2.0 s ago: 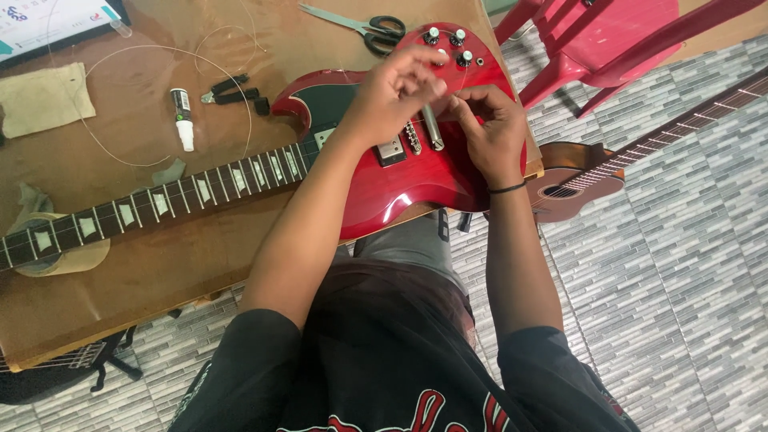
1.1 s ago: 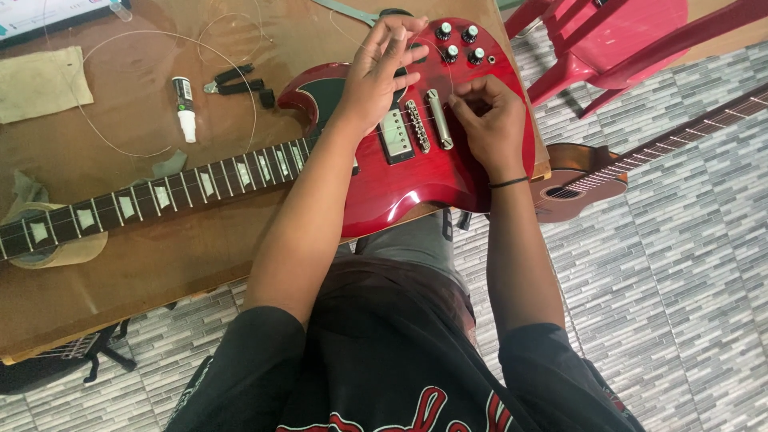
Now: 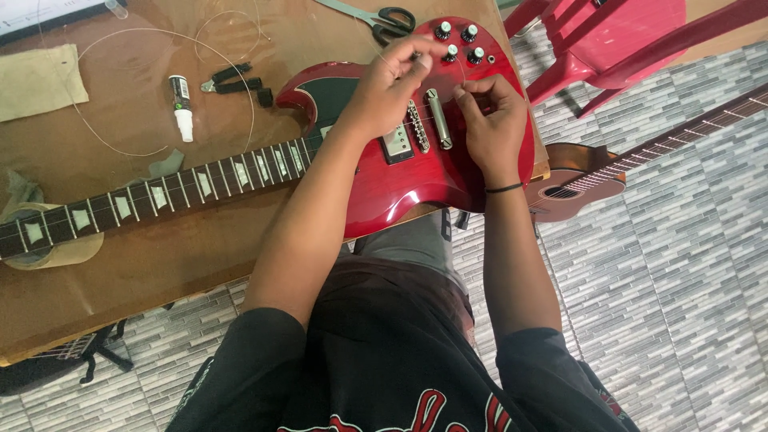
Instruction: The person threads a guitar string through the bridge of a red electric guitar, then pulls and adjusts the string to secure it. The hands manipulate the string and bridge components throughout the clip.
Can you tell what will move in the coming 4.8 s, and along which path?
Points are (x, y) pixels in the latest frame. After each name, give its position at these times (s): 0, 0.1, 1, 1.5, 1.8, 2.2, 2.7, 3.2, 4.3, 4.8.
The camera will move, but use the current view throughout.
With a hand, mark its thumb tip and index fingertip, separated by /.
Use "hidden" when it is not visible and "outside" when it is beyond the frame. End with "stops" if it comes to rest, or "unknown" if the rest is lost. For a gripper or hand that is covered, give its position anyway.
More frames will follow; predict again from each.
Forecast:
thin metal guitar string: (458, 62) (460, 65) (435, 70) (439, 77) (443, 75) (441, 72) (440, 69) (437, 77) (469, 60) (471, 61)
left hand: (430, 65)/(444, 55) (438, 68)/(445, 72) (446, 102)/(440, 101) (447, 102)/(442, 103) (436, 74)/(437, 68) (431, 70)/(434, 63) (428, 73)/(432, 69) (430, 96)/(434, 85) (458, 103)/(458, 91) (467, 80)/(463, 80)
right hand: (459, 89)/(464, 95) (460, 87)/(467, 93) (453, 92)/(454, 93) (456, 93)/(464, 99) (453, 101)/(459, 106) (445, 97)/(453, 105) (443, 102)/(456, 98) (461, 85)/(474, 87) (470, 91)/(488, 96) (476, 94)/(496, 104)

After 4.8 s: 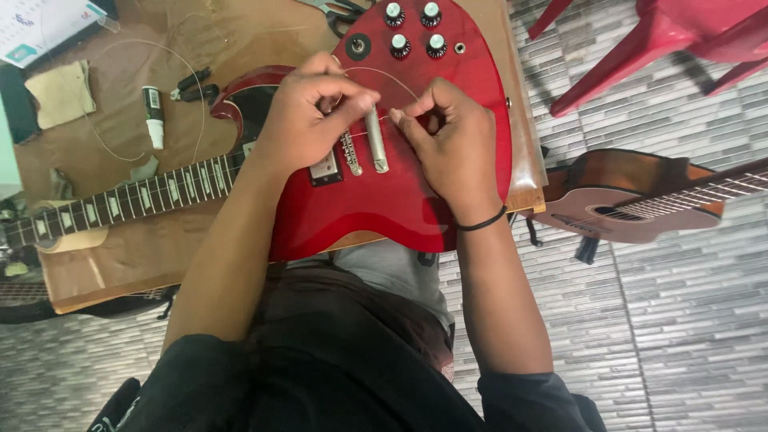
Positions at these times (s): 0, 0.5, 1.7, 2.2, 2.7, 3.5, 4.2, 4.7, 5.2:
thin metal guitar string: (378, 72) (393, 67) (391, 63) (386, 47) (401, 49) stops
left hand: (372, 98)/(378, 94) (365, 81)/(378, 67) (360, 105)/(385, 83) (362, 92)/(377, 76) (378, 96)/(393, 80) (379, 97)/(393, 72) stops
right hand: (395, 112)/(416, 128) (408, 111)/(422, 119) (397, 116)/(414, 123) (401, 107)/(410, 107) (415, 103)/(423, 106) (409, 105)/(417, 109) stops

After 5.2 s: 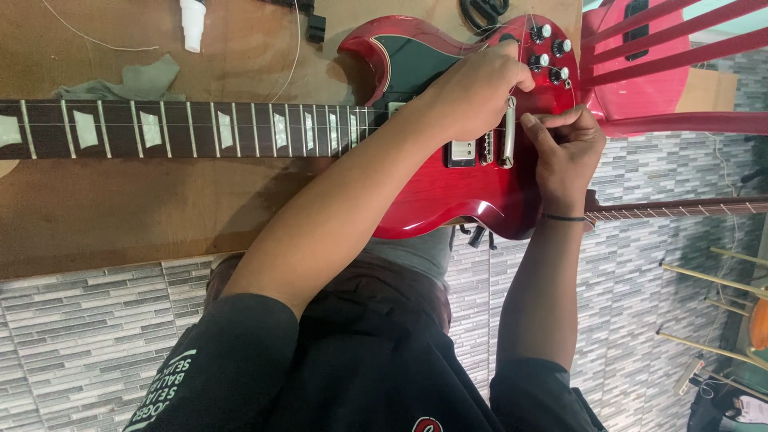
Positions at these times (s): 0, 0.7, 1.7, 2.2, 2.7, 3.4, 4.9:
thin metal guitar string: (553, 67) (563, 103) (556, 124) (576, 122) (584, 102) (558, 87) (524, 123)
left hand: (504, 100)/(528, 83) (544, 122)/(539, 96) (583, 271)/(564, 310) unknown
right hand: (527, 116)/(544, 124) (562, 110)/(561, 110) (563, 122)/(574, 122) (567, 115)/(576, 121) (572, 113)/(584, 130) (550, 115)/(561, 137) (520, 131)/(526, 128)

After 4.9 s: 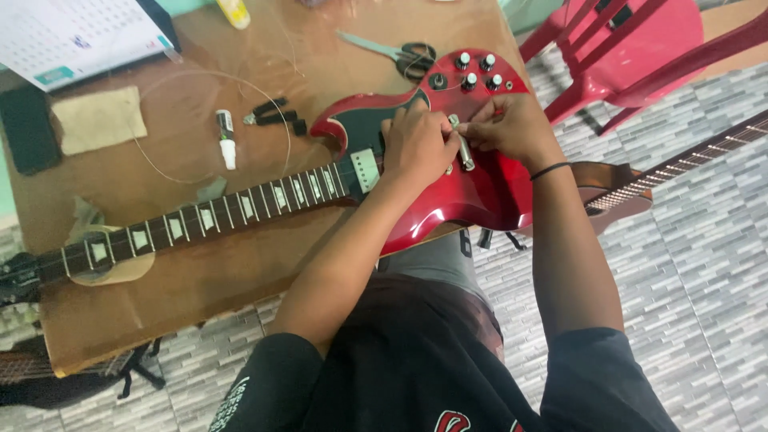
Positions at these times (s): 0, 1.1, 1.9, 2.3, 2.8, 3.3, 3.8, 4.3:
thin metal guitar string: (466, 122) (468, 119) (471, 107) (467, 117) stops
right hand: (465, 130)/(472, 126) (472, 130)/(475, 115) (471, 130)/(477, 117) (470, 129)/(473, 118) (469, 128)/(476, 118) (471, 130)/(480, 120) (469, 129)/(475, 120) (467, 123)/(479, 112)

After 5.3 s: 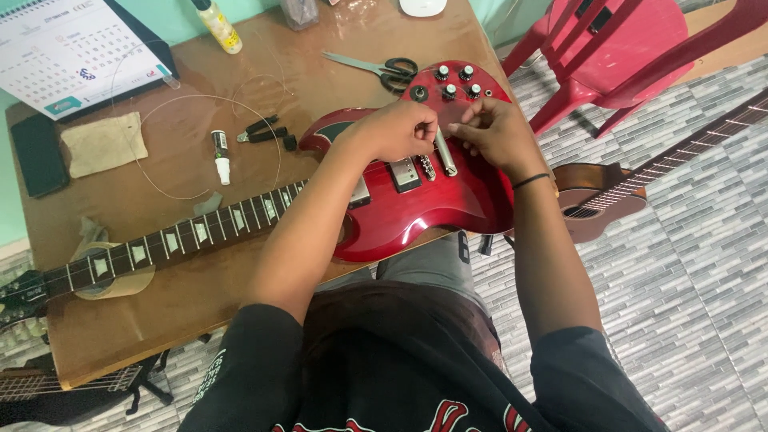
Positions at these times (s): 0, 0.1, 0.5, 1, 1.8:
thin metal guitar string: (446, 125) (446, 125) (451, 139) (450, 127) (343, 116)
left hand: (428, 150)/(422, 148) (427, 150)/(421, 147) (430, 155)/(426, 144) (439, 143)/(438, 144) (241, 97)/(245, 99)
right hand: (452, 133)/(463, 124) (456, 132)/(467, 123) (446, 135)/(459, 127) (451, 118)/(464, 117) (431, 117)/(439, 114)

